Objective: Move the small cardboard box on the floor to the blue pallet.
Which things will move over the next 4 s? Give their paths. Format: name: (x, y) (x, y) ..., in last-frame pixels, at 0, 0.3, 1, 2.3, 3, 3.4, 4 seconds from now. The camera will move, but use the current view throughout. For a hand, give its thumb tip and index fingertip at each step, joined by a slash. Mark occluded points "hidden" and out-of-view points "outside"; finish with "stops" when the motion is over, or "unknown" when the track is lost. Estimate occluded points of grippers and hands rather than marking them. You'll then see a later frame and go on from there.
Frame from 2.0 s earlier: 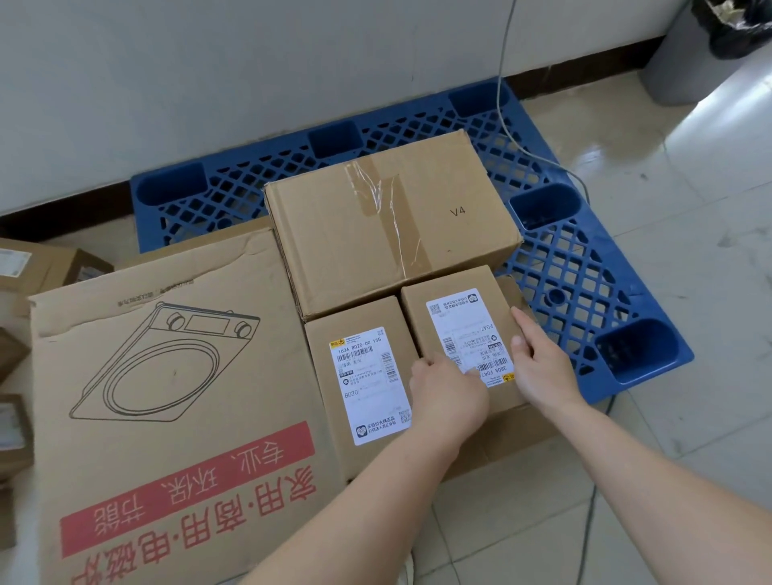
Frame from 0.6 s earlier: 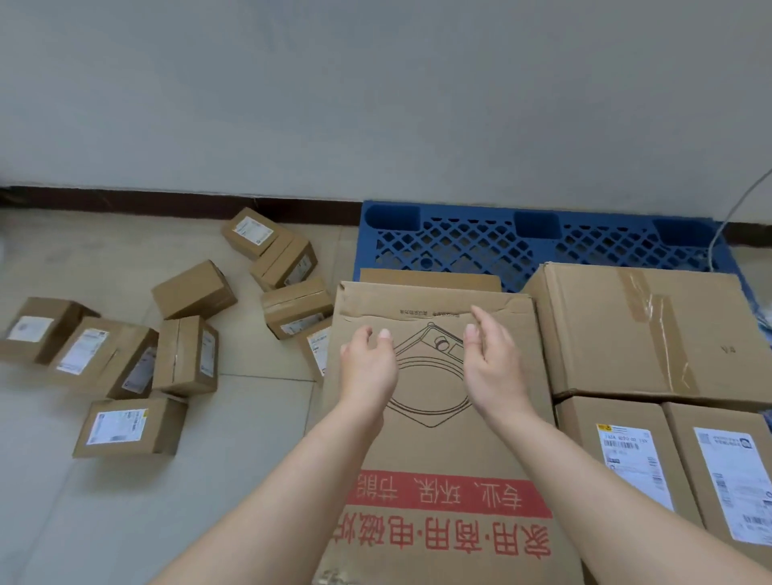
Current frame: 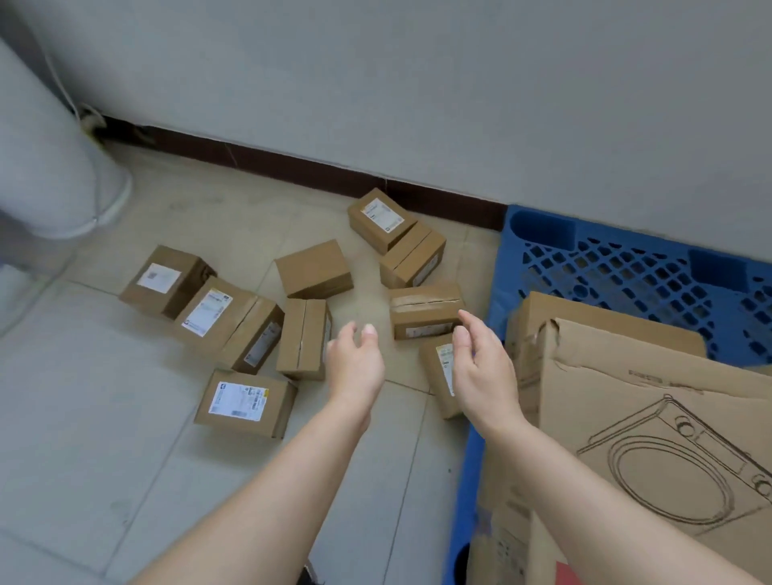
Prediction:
small cardboard box with white shipping label: (246, 404) (246, 404) (246, 404) (223, 375) (333, 317) (576, 364) outside
left hand: (362, 322)/(350, 314) (227, 330)/(227, 330) (184, 403)/(197, 409) (181, 382)/(176, 368) (269, 299)/(262, 279) (503, 332)/(484, 296) outside
right hand: (461, 324)/(460, 303) (304, 304)/(309, 292) (225, 348)/(228, 353) (248, 340)/(245, 327) (384, 282)/(387, 257) (658, 336)/(637, 302) outside

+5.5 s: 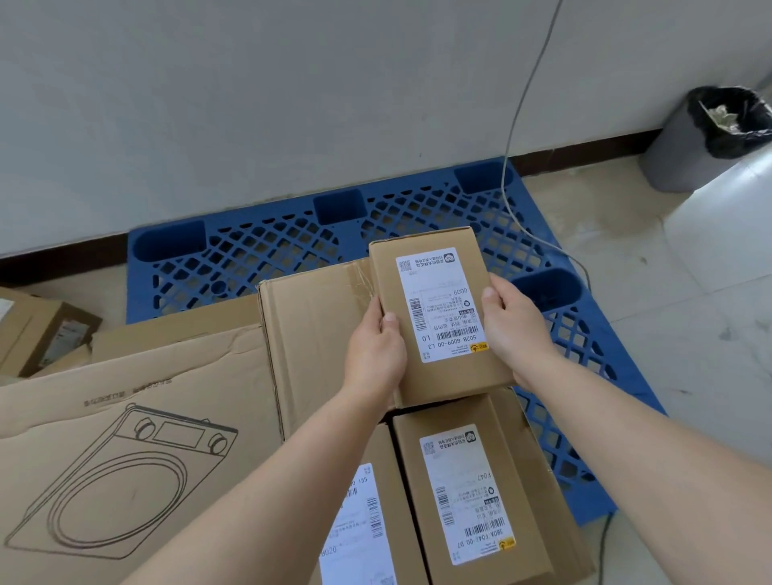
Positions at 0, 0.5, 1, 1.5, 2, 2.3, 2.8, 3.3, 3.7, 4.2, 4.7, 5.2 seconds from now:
left hand: (386, 311)/(396, 287) (382, 310)/(377, 291) (298, 315)/(294, 299) (8, 362)/(33, 338) outside outside outside outside outside outside outside outside
right hand: (489, 284)/(482, 266) (483, 283)/(488, 267) (424, 265)/(428, 238) (145, 293)/(169, 258) outside outside outside outside outside outside outside outside

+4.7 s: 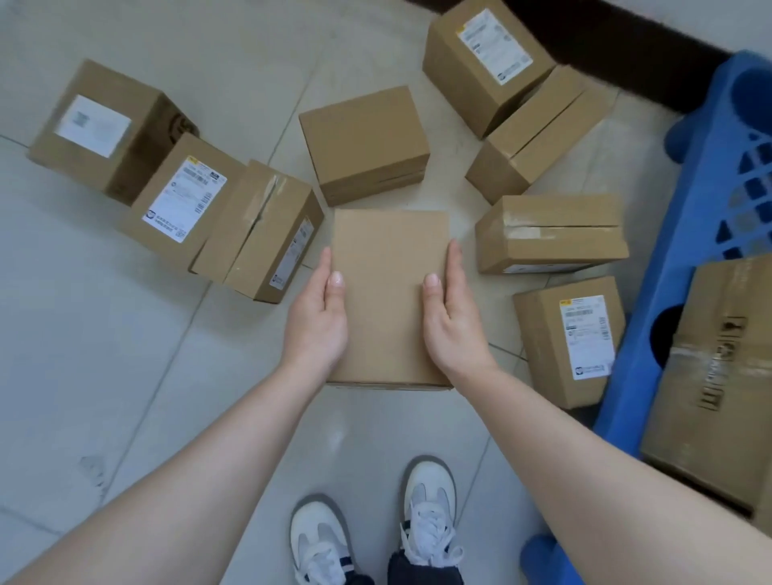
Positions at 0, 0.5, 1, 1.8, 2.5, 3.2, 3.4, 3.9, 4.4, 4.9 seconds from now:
small taped cardboard box with plain face: (390, 298) (587, 344) hidden hidden hidden hidden hidden hidden hidden hidden
left hand: (334, 271)/(324, 245) (487, 274)/(453, 158) unknown
right hand: (430, 275)/(454, 243) outside unknown

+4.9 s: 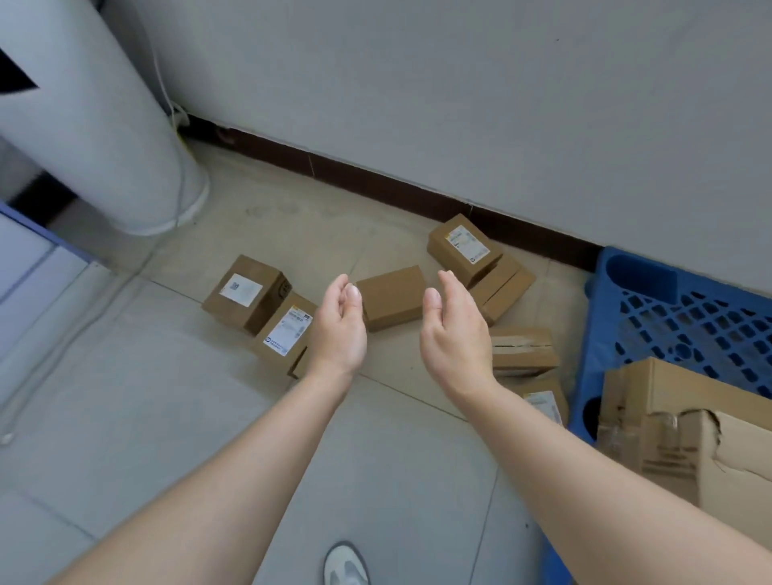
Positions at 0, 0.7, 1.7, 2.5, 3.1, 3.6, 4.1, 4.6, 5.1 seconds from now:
small taped cardboard box with plain face: (300, 365) (300, 365) (365, 354) (375, 351) (430, 346) (577, 413) outside outside outside
left hand: (349, 284)/(344, 271) (293, 307)/(299, 303) (329, 351)/(336, 348) (345, 344)/(341, 331) (390, 330)/(381, 308) (530, 379)/(506, 338) outside outside outside
right hand: (432, 288)/(443, 264) (350, 305)/(357, 294) (342, 352)/(358, 335) (393, 343)/(406, 325) (467, 336)/(486, 307) (646, 404)/(667, 362) outside outside outside

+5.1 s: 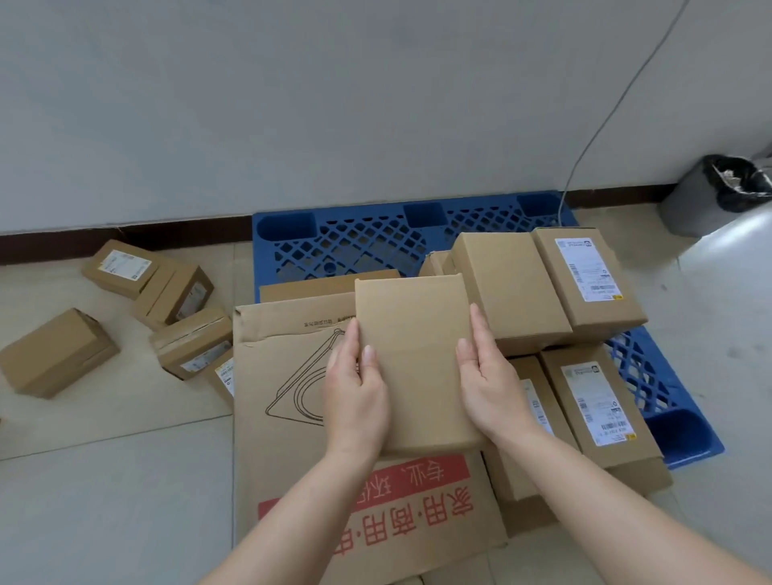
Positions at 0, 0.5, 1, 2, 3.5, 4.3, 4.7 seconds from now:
small taped cardboard box with plain face: (417, 364) (666, 369) (746, 395) (701, 386) (389, 393) stops
left hand: (366, 342)/(352, 313) (540, 345)/(518, 305) (639, 376)/(613, 341) (625, 376)/(596, 352) (72, 326)/(84, 309) outside outside
right hand: (460, 337)/(473, 300) (644, 347)/(648, 304) (722, 373)/(714, 338) (680, 368)/(674, 338) (185, 290)/(198, 258) outside outside

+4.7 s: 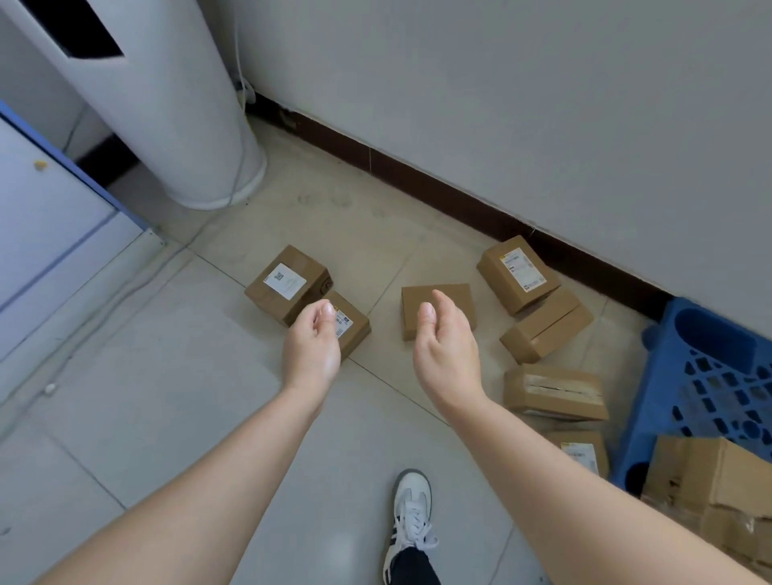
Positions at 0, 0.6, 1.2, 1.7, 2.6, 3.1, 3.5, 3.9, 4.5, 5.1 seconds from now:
small cardboard box with white shipping label: (345, 323) (345, 323) (345, 323) (333, 335) (415, 287) (543, 365) outside outside outside hidden
left hand: (325, 303)/(340, 315) (310, 283)/(318, 290) (311, 311)/(318, 318) (311, 325)/(313, 314) (369, 273)/(366, 255) (481, 341)/(475, 308) (767, 513)/(728, 450) outside outside unknown
right hand: (428, 301)/(435, 284) (372, 297)/(379, 292) (348, 336)/(348, 338) (350, 337)/(364, 326) (452, 285)/(467, 260) (614, 369)/(634, 329) outside outside outside unknown

